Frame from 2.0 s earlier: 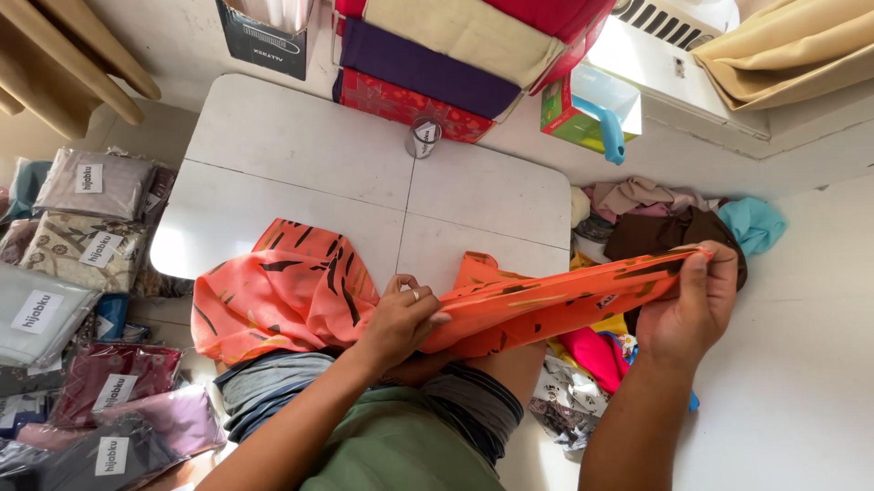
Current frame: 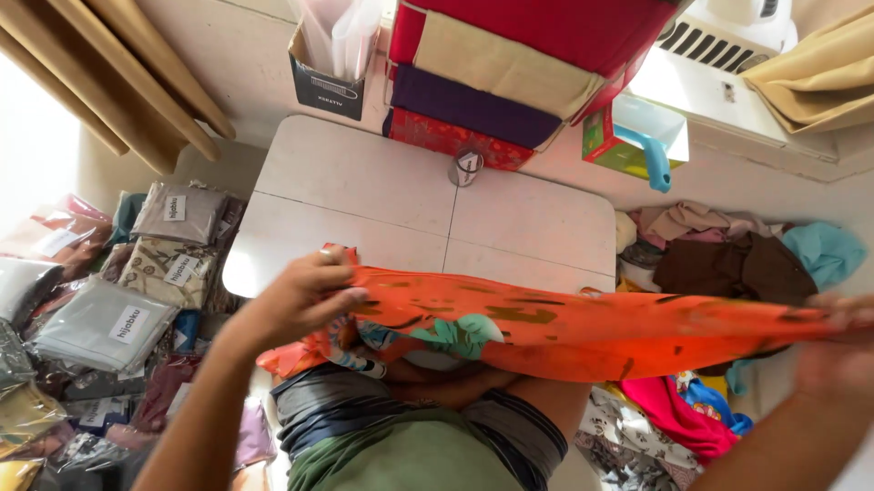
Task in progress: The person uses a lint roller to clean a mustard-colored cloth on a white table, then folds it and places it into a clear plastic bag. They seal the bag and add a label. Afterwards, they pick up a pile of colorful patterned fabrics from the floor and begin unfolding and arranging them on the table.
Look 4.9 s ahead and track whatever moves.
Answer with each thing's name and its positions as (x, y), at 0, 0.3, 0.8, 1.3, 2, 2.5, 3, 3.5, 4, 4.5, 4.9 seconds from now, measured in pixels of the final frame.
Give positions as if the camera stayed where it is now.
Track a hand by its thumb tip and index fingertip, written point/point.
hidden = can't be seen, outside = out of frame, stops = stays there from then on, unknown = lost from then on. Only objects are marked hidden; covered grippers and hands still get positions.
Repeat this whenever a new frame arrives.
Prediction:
orange floral patterned scarf: (526, 330) (404, 300) (427, 307) (489, 323) (506, 268) (452, 304) (459, 294) (449, 295) (454, 306) (460, 302) (447, 303)
left hand: (366, 290)/(335, 307) (451, 365)/(453, 358) (431, 352)/(387, 351) (374, 355)/(337, 353) (380, 197)/(351, 186) (399, 285)/(386, 275) (425, 316)/(404, 269) (404, 284)/(402, 272) (401, 291)/(411, 287) (445, 325)/(433, 305) (392, 273)/(396, 273)
right hand: outside/(873, 327) (447, 372)/(447, 282) (491, 303)/(489, 300) (641, 296)/(645, 280) (765, 256)/(781, 250) (491, 293)/(502, 270) (417, 296)/(416, 284) (442, 300)/(452, 298) (440, 296)/(437, 292) (439, 300)/(438, 297) (467, 287)/(479, 255)

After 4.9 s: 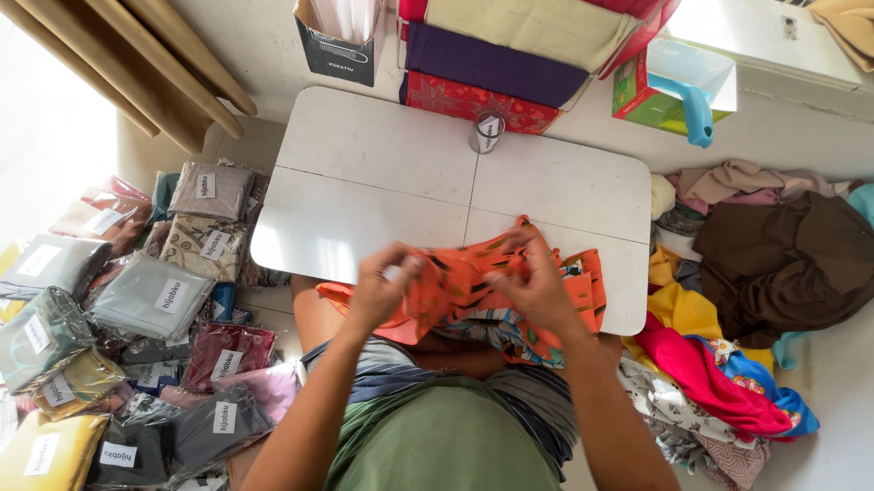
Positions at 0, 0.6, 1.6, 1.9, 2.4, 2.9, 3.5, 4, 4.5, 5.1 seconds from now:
orange floral patterned scarf: (471, 289) (423, 289) (465, 281) (445, 275) (446, 272) (441, 271) (443, 272) (444, 271) (440, 274) (432, 277)
left hand: (416, 260)/(420, 259) (139, 213)/(141, 209) (264, 227)/(271, 226) (427, 295)/(423, 286) (457, 310)/(453, 306) (445, 315)/(447, 307) (433, 306)/(434, 308) (439, 304)/(443, 303) (436, 304)/(440, 303) (423, 346)/(416, 346)
right hand: (492, 273)/(504, 240) (720, 254)/(729, 244) (703, 257)/(709, 252) (542, 290)/(549, 282) (457, 308)/(459, 301) (449, 313)/(449, 303) (481, 305)/(468, 293) (442, 314)/(450, 301) (444, 312)/(444, 303) (435, 306)/(433, 322)

